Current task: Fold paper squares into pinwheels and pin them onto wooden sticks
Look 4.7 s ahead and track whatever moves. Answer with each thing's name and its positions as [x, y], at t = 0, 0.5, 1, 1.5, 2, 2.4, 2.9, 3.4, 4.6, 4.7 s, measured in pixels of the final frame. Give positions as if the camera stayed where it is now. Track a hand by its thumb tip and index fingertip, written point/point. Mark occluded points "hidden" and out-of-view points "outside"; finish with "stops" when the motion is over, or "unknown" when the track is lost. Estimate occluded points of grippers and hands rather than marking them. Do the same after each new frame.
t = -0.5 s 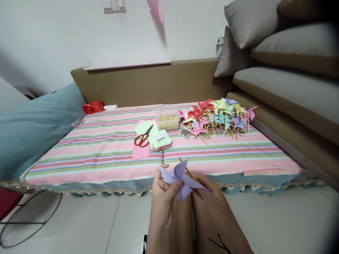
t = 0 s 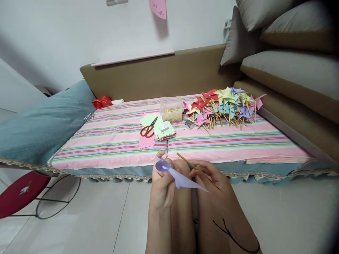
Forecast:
purple paper pinwheel: [176, 177] [175, 182] [170, 186] [170, 183] [170, 184] [170, 185] [171, 182] [171, 185] [159, 158] [159, 157]
wooden stick: [189, 163] [186, 170] [181, 175] [179, 174] [180, 172] [180, 173] [181, 175] [181, 177] [183, 171] [183, 171]
left hand: [172, 169]/[163, 155] [175, 171]/[162, 158] [160, 171]/[154, 157] [163, 169]/[153, 156] [163, 167]/[153, 156] [163, 168]/[153, 156] [165, 171]/[153, 157] [162, 178]/[153, 159] [161, 156]/[144, 157] [161, 156]/[144, 156]
right hand: [197, 170]/[190, 164] [196, 177]/[187, 172] [192, 180]/[183, 177] [191, 181]/[183, 175] [193, 179]/[184, 171] [191, 178]/[183, 173] [194, 182]/[186, 175] [196, 180]/[187, 178] [194, 176]/[191, 175] [193, 176]/[190, 174]

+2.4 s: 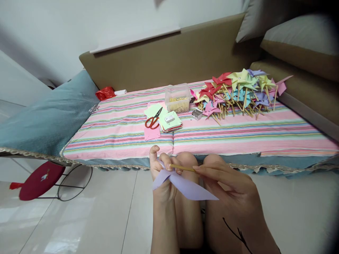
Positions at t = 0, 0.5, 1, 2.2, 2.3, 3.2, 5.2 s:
purple paper pinwheel: [179, 183] [180, 179] [180, 184] [165, 151] [165, 151] [177, 135] [259, 91]
wooden stick: [189, 169] [191, 170] [192, 174] [191, 165] [191, 164] [197, 155] [273, 98]
left hand: [170, 164]/[158, 150] [173, 167]/[158, 151] [170, 176]/[159, 153] [167, 149]/[148, 150] [167, 149]/[149, 149] [191, 143]/[188, 147] [202, 136]/[200, 139]
right hand: [202, 175]/[193, 170] [206, 178]/[197, 171] [208, 177]/[199, 176] [203, 170]/[199, 169] [202, 169]/[199, 168] [204, 162]/[201, 162] [280, 96]/[278, 101]

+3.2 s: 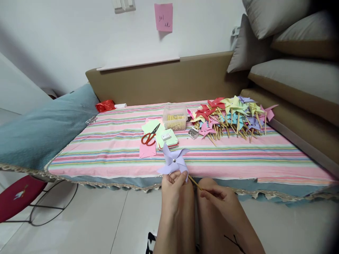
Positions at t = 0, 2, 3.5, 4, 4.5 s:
purple paper pinwheel: [174, 161] [251, 121] [254, 124] stops
wooden stick: [194, 182] [266, 124] hidden hidden hidden
light green paper square: [167, 139] [167, 139] [167, 138] [167, 133] [180, 131]
left hand: [188, 170]/[184, 173] [199, 159]/[198, 162] unknown
right hand: [201, 191]/[198, 190] [272, 123]/[271, 127] [172, 137]/[174, 138] [174, 134]/[178, 137] [186, 130]/[186, 134]

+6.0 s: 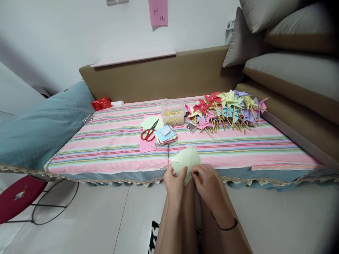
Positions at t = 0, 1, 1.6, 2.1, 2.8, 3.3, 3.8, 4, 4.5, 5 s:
light green paper square: [185, 162] [115, 184] [176, 162] [197, 165] [195, 170] [184, 170] [186, 175] [187, 177] [185, 177] [184, 177]
left hand: [187, 167]/[182, 163] [114, 186]/[110, 188] [170, 161]/[168, 157] [176, 157]/[185, 160] [198, 172]/[193, 168] [187, 171]/[183, 168] [188, 176]/[185, 170] [188, 176]/[186, 171] [187, 173]/[186, 167] [186, 174]/[181, 170]
right hand: [193, 172]/[192, 177] [149, 142]/[150, 143] [189, 161]/[187, 156] [219, 169]/[218, 169] [216, 179]/[213, 185] [208, 186]/[207, 188] [209, 171]/[205, 164] [204, 170]/[204, 168] [199, 177]/[195, 178] [195, 177]/[199, 164]

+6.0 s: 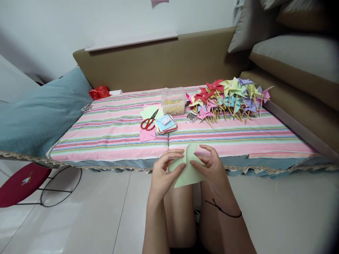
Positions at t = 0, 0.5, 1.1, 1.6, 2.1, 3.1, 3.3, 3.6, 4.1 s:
left hand: [184, 163]/[185, 158] [185, 160]/[184, 159] [183, 157]/[173, 149] [186, 159]/[184, 158] [185, 163]/[176, 153] [182, 157]/[183, 163] [185, 159]/[179, 159] [185, 160]/[182, 159] [188, 156]/[181, 152]

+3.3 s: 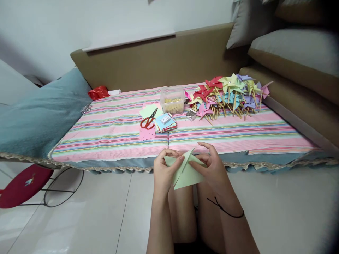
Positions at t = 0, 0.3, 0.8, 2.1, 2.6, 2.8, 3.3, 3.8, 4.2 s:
left hand: [184, 156]/[179, 157] [184, 157]/[181, 156] [187, 153]/[180, 149] [189, 159]/[178, 151] [189, 162]/[178, 152] [191, 163]/[177, 151] [189, 160]/[177, 150] stops

